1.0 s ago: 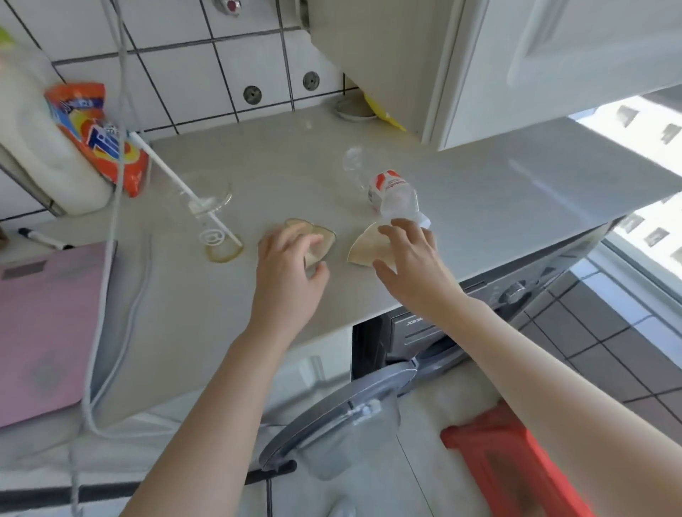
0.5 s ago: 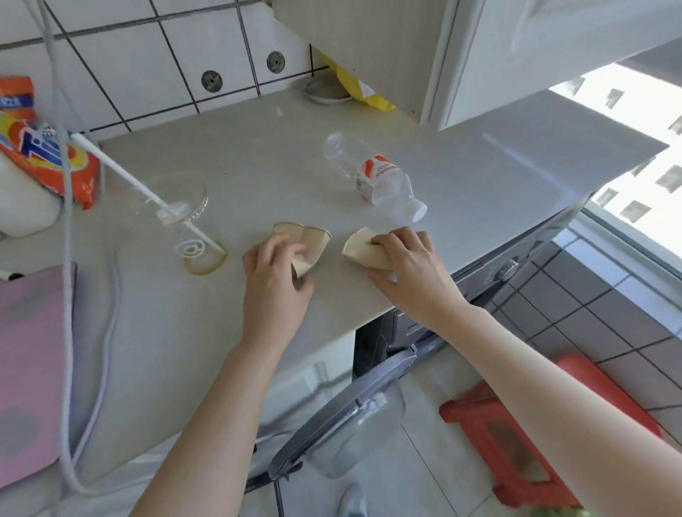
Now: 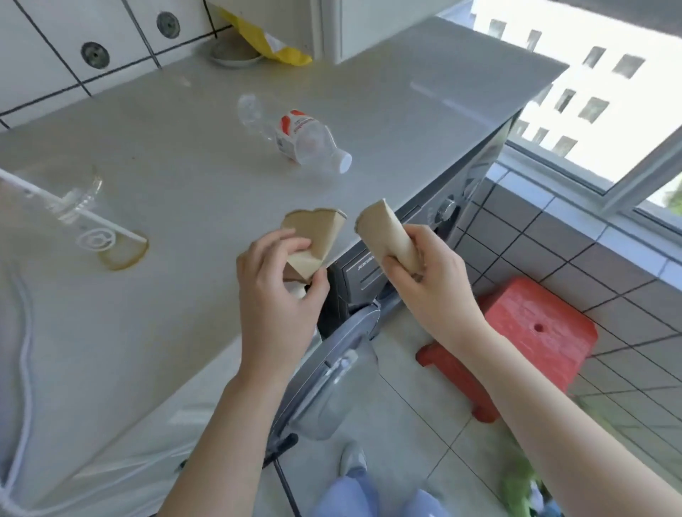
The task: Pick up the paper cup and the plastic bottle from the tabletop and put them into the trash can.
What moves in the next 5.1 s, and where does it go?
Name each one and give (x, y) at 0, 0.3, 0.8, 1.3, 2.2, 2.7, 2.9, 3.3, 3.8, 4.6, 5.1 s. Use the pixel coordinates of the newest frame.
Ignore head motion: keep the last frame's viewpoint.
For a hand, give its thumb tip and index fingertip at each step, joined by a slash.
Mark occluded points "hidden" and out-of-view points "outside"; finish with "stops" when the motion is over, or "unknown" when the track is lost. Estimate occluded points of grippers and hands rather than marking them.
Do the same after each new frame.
crumpled brown paper cup: (312, 241) (433, 287) (616, 450) outside (545, 511) (544, 506) (549, 506) hidden hidden hidden hidden
flattened brown paper cup: (388, 237) (505, 315) outside outside outside outside outside outside stops
clear plastic bottle with red label: (295, 135) (295, 135) (295, 135) (295, 135) (295, 135) (295, 135) (295, 135) (295, 135) (295, 135) (295, 135) (274, 129)
left hand: (318, 270)/(310, 246) (460, 320)/(457, 295) outside outside outside/(566, 496) (574, 512)/(558, 494) (573, 511)/(562, 499) (556, 477)/(554, 471) (428, 408)/(434, 401) (147, 306)/(124, 284) (119, 217)/outside
right hand: (389, 259)/(389, 239) (526, 339)/(530, 315) outside outside outside outside outside (599, 488)/(594, 474) (474, 405)/(468, 386) (267, 263)/(260, 237) (265, 161)/(264, 124)

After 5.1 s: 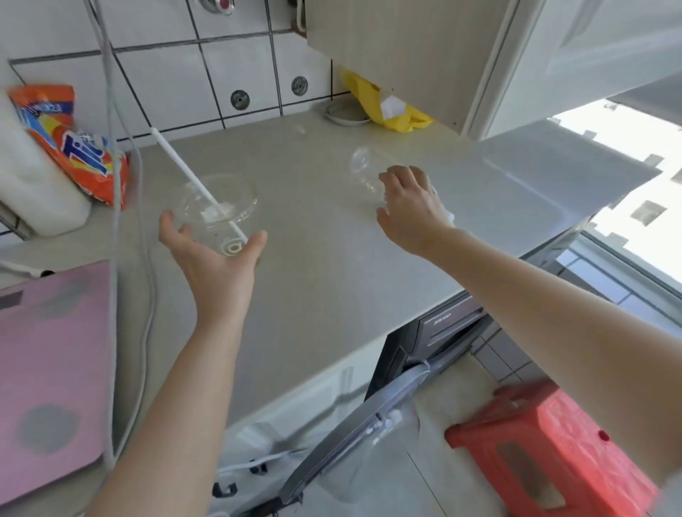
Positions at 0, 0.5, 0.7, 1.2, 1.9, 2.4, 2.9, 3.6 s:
clear plastic bottle with red label: (386, 181) (387, 189) (388, 198) (476, 275) outside outside outside outside
clear plastic cup with straw: (225, 219) (247, 223) (261, 225) (363, 264) outside outside outside outside
left hand: (260, 232)/(171, 212) (283, 228)/(206, 204) (299, 233)/(241, 212) (417, 285)/(363, 244) outside outside outside outside
right hand: (382, 208)/(387, 177) (376, 215)/(401, 175) (383, 222)/(402, 185) (458, 303)/(485, 254) outside outside outside outside

